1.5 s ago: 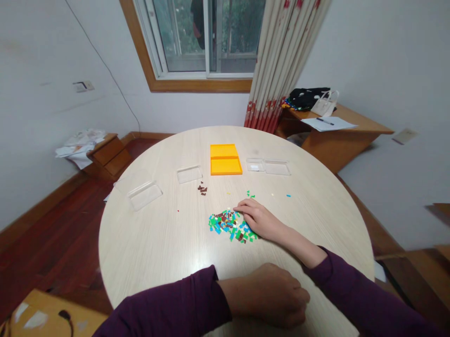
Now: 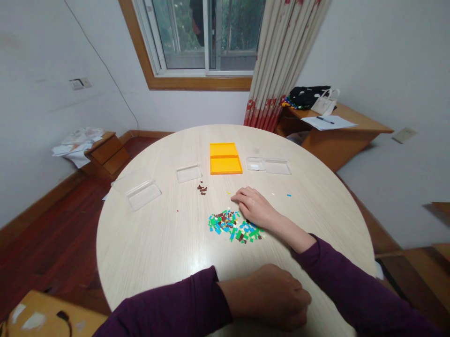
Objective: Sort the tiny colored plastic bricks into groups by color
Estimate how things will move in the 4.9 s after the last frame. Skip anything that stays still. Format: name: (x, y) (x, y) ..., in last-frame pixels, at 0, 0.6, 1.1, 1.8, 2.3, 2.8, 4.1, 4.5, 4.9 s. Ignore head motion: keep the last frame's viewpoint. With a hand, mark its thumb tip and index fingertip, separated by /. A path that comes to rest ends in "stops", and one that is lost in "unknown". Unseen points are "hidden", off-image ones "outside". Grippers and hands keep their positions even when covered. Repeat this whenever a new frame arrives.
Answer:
cream square brick: hidden hidden hidden (273, 212) (269, 210) hidden (271, 211) (270, 207) (274, 198)
right hand: (241, 201)/(230, 202) (242, 211)/(227, 209) (246, 209)/(231, 208) (276, 216)/(271, 217) (272, 211)/(268, 214) (261, 224)/(247, 221) (285, 220)/(269, 213) (275, 220)/(263, 213) (283, 211)/(275, 215)

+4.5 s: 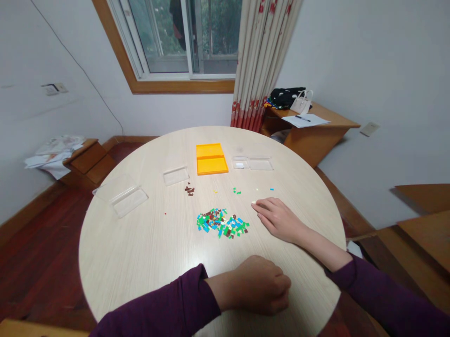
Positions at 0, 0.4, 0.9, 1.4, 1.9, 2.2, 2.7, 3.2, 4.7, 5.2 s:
cream square brick: (253, 202) (257, 193) stops
right hand: (259, 214)/(248, 208) (266, 205)/(259, 209) (268, 195)/(263, 200) (245, 210)/(237, 214) (239, 211)/(238, 217) (249, 208)/(250, 213) (262, 216)/(249, 214) (266, 209)/(255, 207) (256, 215)/(241, 211) (249, 210)/(240, 208)

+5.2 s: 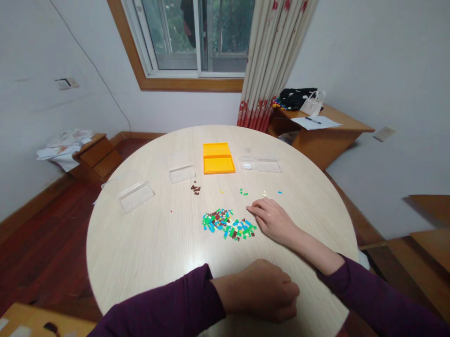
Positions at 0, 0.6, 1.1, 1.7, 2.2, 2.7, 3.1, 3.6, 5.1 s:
brown square brick: (247, 208) (246, 201) (224, 201) (215, 200) (215, 201) (203, 195) (201, 192) hidden hidden
left hand: (293, 307)/(281, 297) (294, 307)/(281, 297) (293, 309)/(281, 298) (294, 303)/(284, 299) (294, 303)/(284, 298) (294, 304)/(283, 300) (293, 305)/(283, 304) (294, 303)/(281, 301) (171, 210)/(175, 210)
right hand: (256, 212)/(246, 210) (248, 202)/(247, 204) (224, 200)/(226, 205) (214, 199)/(215, 202) (216, 201)/(217, 203) (203, 196)/(204, 198) (200, 193)/(203, 195) (220, 212)/(212, 211) (191, 188)/(186, 182)

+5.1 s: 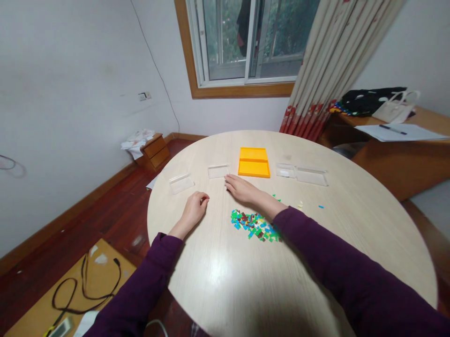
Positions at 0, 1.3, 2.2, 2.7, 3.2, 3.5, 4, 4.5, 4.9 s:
pile of mixed colored bricks: (255, 226) (255, 226) (253, 234) (261, 235) (264, 240) (264, 241) (262, 241) stops
left hand: (206, 199)/(209, 200) (231, 201)/(232, 201) (229, 205)/(234, 206) (259, 230)/(257, 210) (262, 219)/(265, 210) (260, 210)/(266, 208) (253, 197)/(254, 206) outside/(278, 332) outside/(275, 333)
right hand: (225, 184)/(221, 178) (278, 191)/(273, 183) (256, 211)/(244, 215) (260, 200)/(251, 203) (280, 213)/(270, 209) (277, 208)/(268, 205) (271, 202)/(264, 204) (268, 217)/(260, 223) (264, 219)/(253, 223)

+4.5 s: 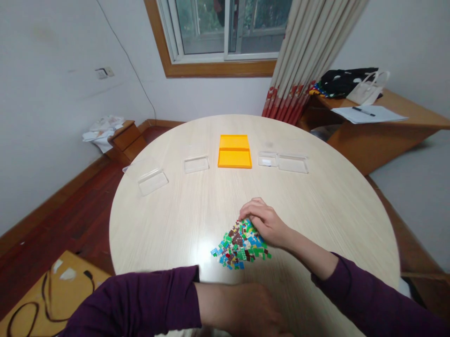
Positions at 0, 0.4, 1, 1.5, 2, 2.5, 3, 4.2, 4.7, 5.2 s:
left hand: outside/(261, 336) outside (272, 336)/(247, 335) (273, 334)/outside (272, 336)/outside (269, 331)/outside (272, 330)/outside (272, 331)/outside (272, 329)/outside (272, 336)/outside
right hand: (249, 216)/(241, 223) (245, 218)/(234, 223) (226, 200)/(213, 201) (231, 223)/(218, 212) (225, 215)/(220, 201) (232, 226)/(222, 210) (228, 216)/(225, 211) (226, 220)/(229, 221) (226, 212)/(224, 215) (224, 213)/(226, 218)

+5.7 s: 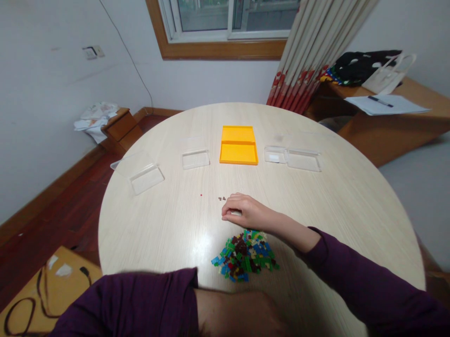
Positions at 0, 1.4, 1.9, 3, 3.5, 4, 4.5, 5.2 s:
tiny red brick: (201, 195) (201, 195) (201, 195) (185, 204) stops
right hand: (222, 216)/(225, 220) (222, 210)/(205, 202) (217, 203)/(206, 199) (211, 197)/(206, 203) (245, 200)/(235, 208) (241, 232)/(235, 243) (232, 233)/(229, 234) (229, 227)/(228, 232)

